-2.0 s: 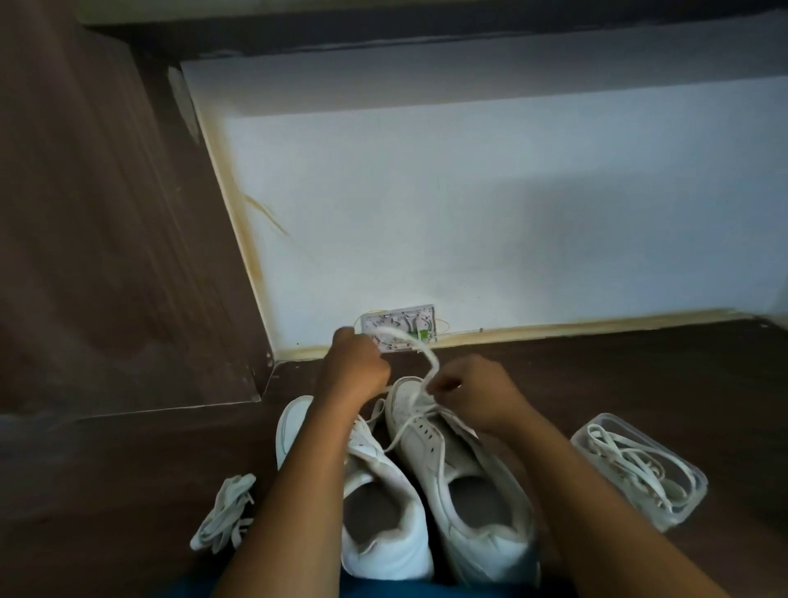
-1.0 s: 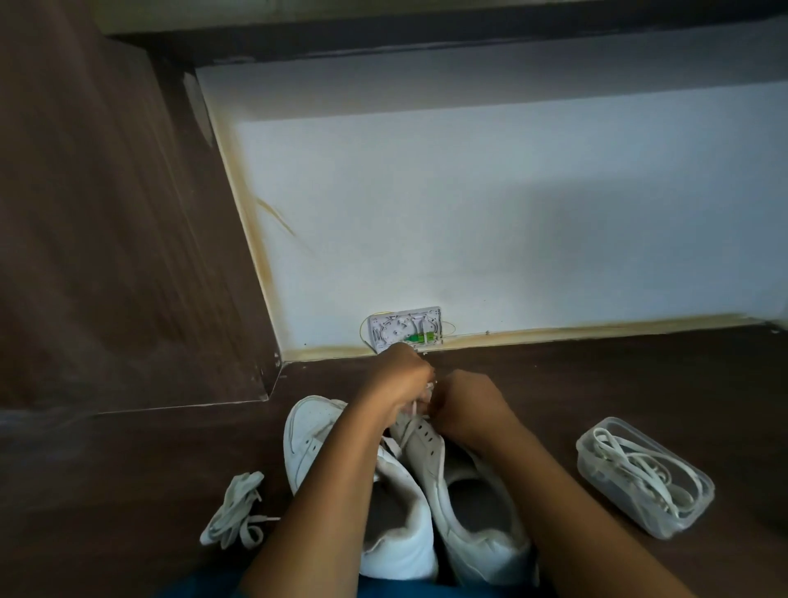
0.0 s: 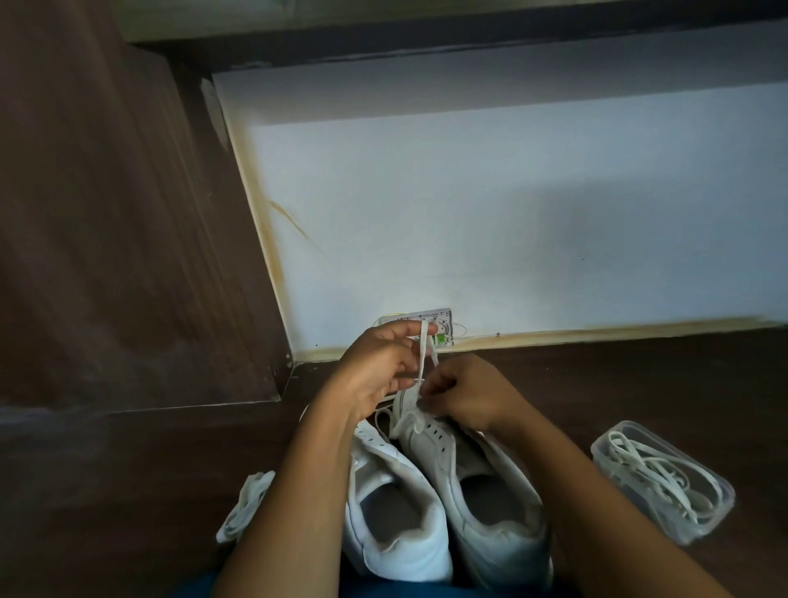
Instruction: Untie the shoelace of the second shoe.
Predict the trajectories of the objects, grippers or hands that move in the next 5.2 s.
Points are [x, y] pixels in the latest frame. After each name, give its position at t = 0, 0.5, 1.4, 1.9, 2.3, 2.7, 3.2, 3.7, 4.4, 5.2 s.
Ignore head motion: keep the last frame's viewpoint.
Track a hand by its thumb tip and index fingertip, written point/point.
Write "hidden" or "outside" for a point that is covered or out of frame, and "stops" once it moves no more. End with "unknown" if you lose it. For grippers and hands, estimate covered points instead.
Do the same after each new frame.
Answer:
white shoelace: [421, 364] [427, 347] [457, 376] [436, 395] [430, 397] [431, 394] [443, 384] [445, 365] stops
left hand: [410, 365]/[444, 335] [409, 339]/[423, 335] [401, 349]/[412, 331] [428, 410]/[439, 399] [420, 417]/[423, 397] [418, 411]/[418, 401] [422, 413]/[427, 400] [437, 356]/[439, 369] [426, 394]/[437, 397] [433, 389]/[440, 383]
right hand: [422, 397]/[421, 401] [429, 363]/[432, 365] [468, 284]/[455, 300] [445, 404]/[439, 394] [430, 404]/[432, 397] [451, 407]/[438, 419] [454, 391]/[445, 398] [445, 414]/[450, 411] [436, 365]/[437, 375] [437, 371]/[432, 360]

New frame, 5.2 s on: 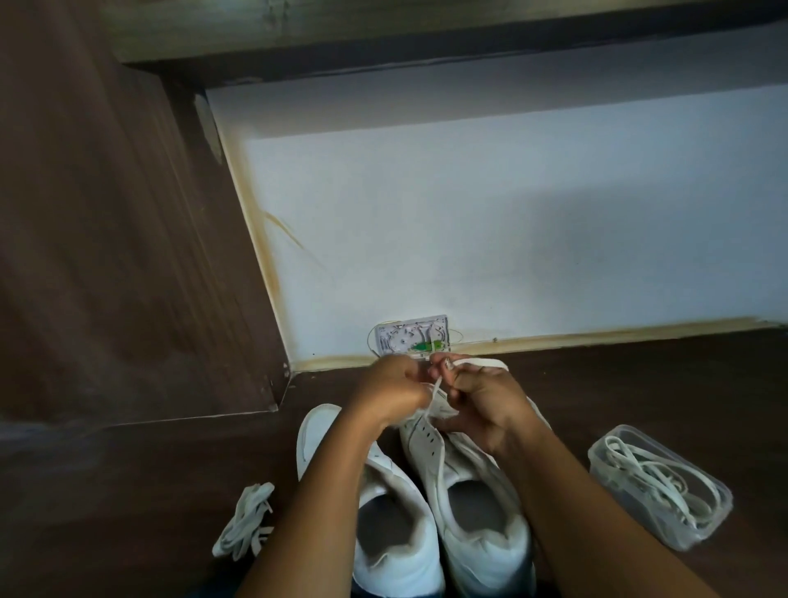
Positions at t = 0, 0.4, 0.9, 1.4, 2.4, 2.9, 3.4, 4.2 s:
white shoelace: [443, 376] [439, 330] [459, 363] [449, 388] [459, 363] [454, 407] [418, 351] [465, 414]
left hand: [428, 396]/[435, 391] [421, 305]/[440, 299] [416, 391]/[429, 392] [437, 382]/[446, 374] [433, 412]/[435, 419] [437, 411]/[448, 408] [396, 315]/[399, 318] [449, 398]/[448, 401]
right hand: [432, 378]/[426, 368] [413, 416]/[415, 411] [446, 377]/[445, 354] [415, 413]/[419, 415] [461, 335]/[463, 335] [454, 441]/[461, 433] [469, 404]/[457, 399] [442, 382]/[437, 378]

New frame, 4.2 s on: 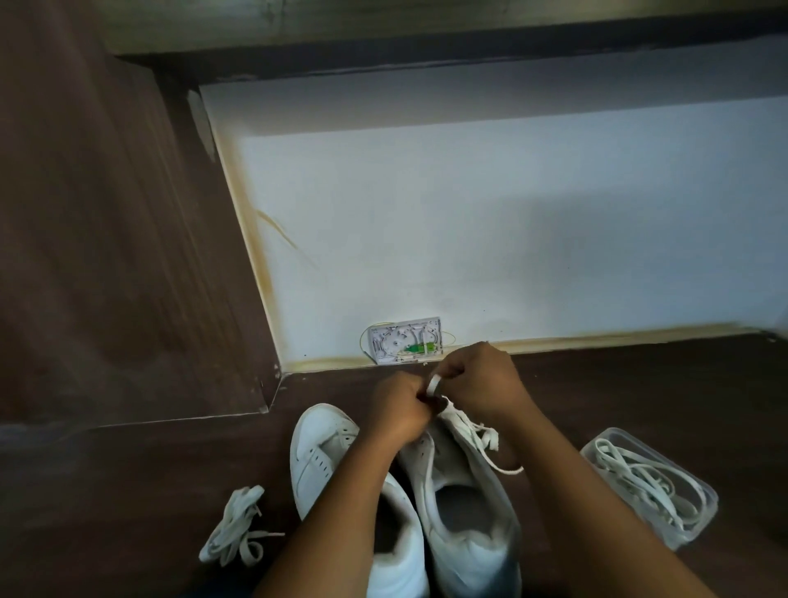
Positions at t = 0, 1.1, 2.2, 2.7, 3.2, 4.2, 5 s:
white shoelace: [458, 417] [439, 400] [395, 439] [412, 373] [402, 324] [230, 392] [330, 415]
left hand: [442, 401]/[441, 404] [415, 396]/[417, 392] [403, 391]/[403, 397] [427, 330]/[427, 347] [368, 308]/[366, 339] [127, 225]/[136, 268] [303, 352]/[326, 380]
right hand: [435, 384]/[430, 381] [454, 412]/[458, 414] [454, 405]/[452, 411] [407, 397]/[415, 381] [458, 335]/[461, 313] [288, 443]/[299, 480] [347, 370]/[356, 376]

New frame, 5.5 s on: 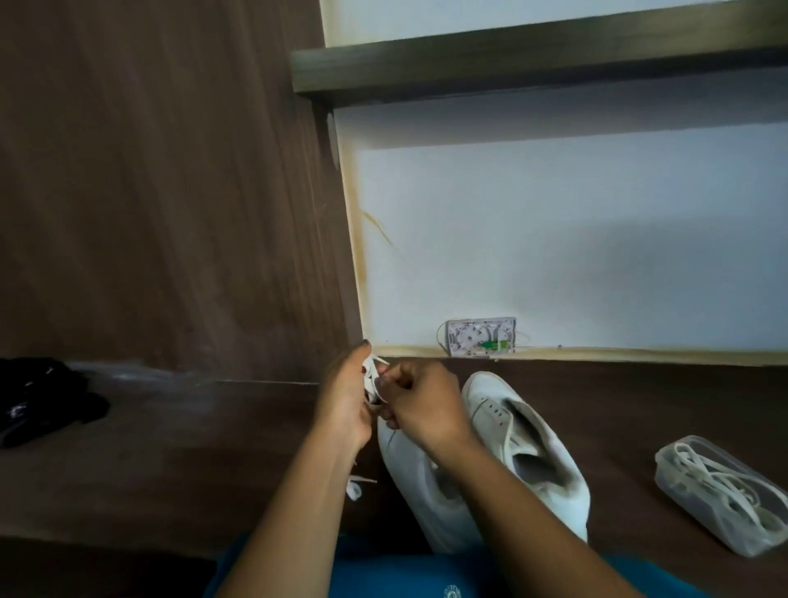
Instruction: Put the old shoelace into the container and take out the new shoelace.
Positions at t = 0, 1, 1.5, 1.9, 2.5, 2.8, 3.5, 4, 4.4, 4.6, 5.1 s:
white sneaker: [529, 456] [529, 456] [529, 456] [529, 456] [529, 456] [529, 456] [529, 456] [531, 467] [583, 440] stops
white sneaker: [428, 487] [428, 487] [428, 487] [428, 487] [428, 487] [428, 487] [428, 487] [453, 464] [459, 435] stops
white shoelace: [373, 379] [339, 457] [328, 435] [156, 443] outside outside hidden hidden hidden hidden hidden
bundled white shoelace: [356, 487] [326, 478] [315, 458] [140, 470] outside outside hidden hidden hidden hidden hidden
flat white shoelace: [720, 486] [720, 486] [720, 486] [720, 486] [720, 486] [720, 486] [720, 486] [720, 486] [720, 486] [720, 486] [724, 466]
left hand: [372, 345]/[383, 362] [323, 451]/[322, 459] [317, 434]/[326, 437] [146, 446]/[119, 443] outside [5, 521]/outside [415, 391]/[412, 388] [434, 448]/[472, 413] [640, 426]/[643, 404] [666, 442]/[674, 426] [655, 439]/[664, 416]
right hand: [380, 378]/[374, 392] [333, 460]/[348, 449] [321, 446]/[315, 451] [158, 443]/[132, 447] outside [16, 527]/[16, 506] [423, 398]/[409, 364] [518, 444]/[511, 425] [675, 439]/[672, 430] [707, 455]/[721, 459] [686, 417]/[689, 424]

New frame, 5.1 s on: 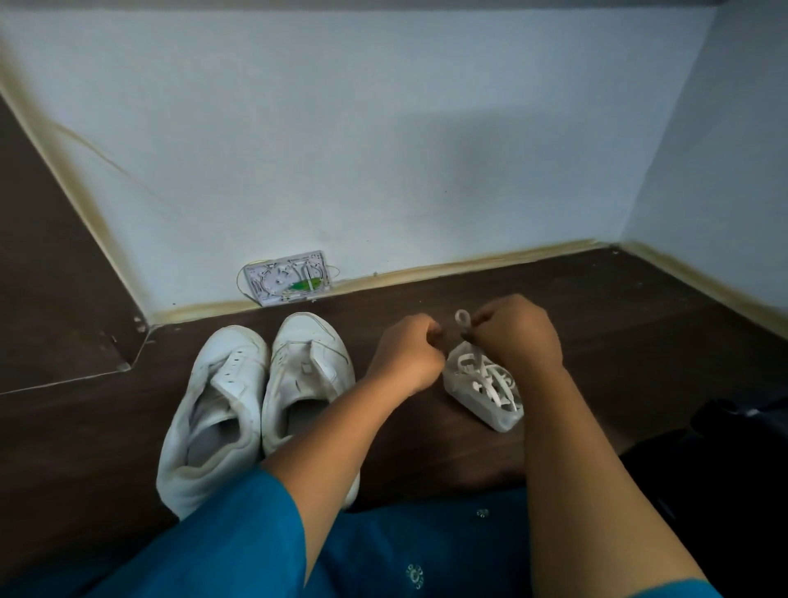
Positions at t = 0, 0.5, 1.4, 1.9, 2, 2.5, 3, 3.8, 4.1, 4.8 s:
flat white shoelace: [480, 364] [478, 313] [477, 336] [490, 264] [489, 263] [491, 171] [479, 204] [493, 230] [485, 214] [454, 236]
left hand: [436, 351]/[446, 326] [460, 302]/[464, 308] [447, 315]/[452, 296] [465, 262]/[490, 258] [462, 253]/[494, 243] [462, 58]/[502, 75] [458, 73]/[484, 65] [472, 202]/[490, 207] [477, 131]/[485, 139] [445, 123]/[442, 171]
right hand: [460, 324]/[464, 329] [461, 255]/[468, 269] [500, 305]/[479, 295] [490, 280]/[478, 259] [490, 277]/[473, 272] [499, 316]/[489, 306] [496, 321]/[490, 325] [458, 298]/[467, 272] [448, 293]/[448, 316] [475, 274]/[471, 280]

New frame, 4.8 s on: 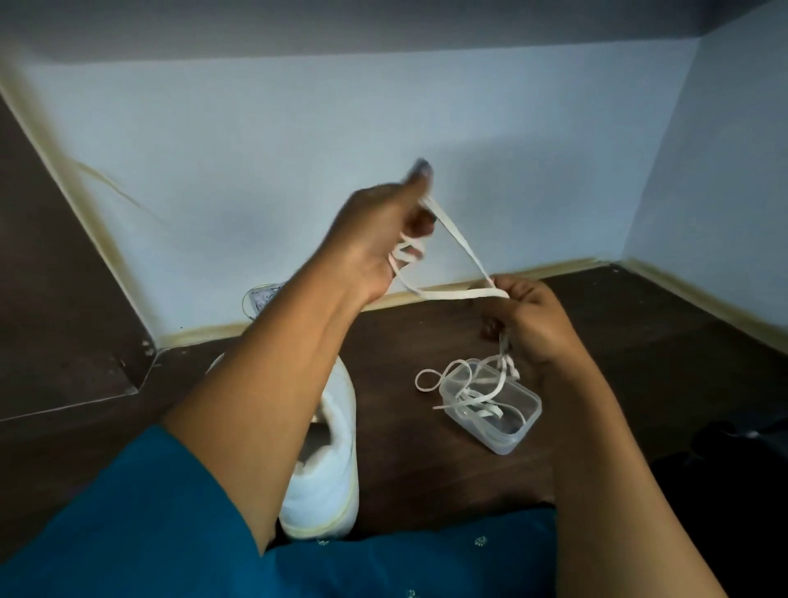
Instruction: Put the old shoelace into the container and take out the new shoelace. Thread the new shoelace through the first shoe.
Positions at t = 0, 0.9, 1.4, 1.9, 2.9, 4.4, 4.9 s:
flat white shoelace: [443, 265] [387, 309] [363, 341] [361, 346] [359, 378] [353, 394] [350, 396]
flat white shoelace: [473, 395] [473, 395] [439, 383] [460, 343] [480, 402] [468, 402] [468, 402]
left hand: [434, 159]/[432, 203] [375, 177]/[370, 210] [389, 253]/[383, 279] [391, 228]/[383, 261] [392, 273]/[377, 302] [382, 301]/[375, 321] [385, 306]/[378, 323]
right hand: [470, 298]/[465, 305] [453, 352]/[461, 333] [467, 349]/[469, 348] [553, 264]/[536, 267] [532, 426]/[532, 423] [480, 340]/[497, 354] [434, 363]/[449, 337]

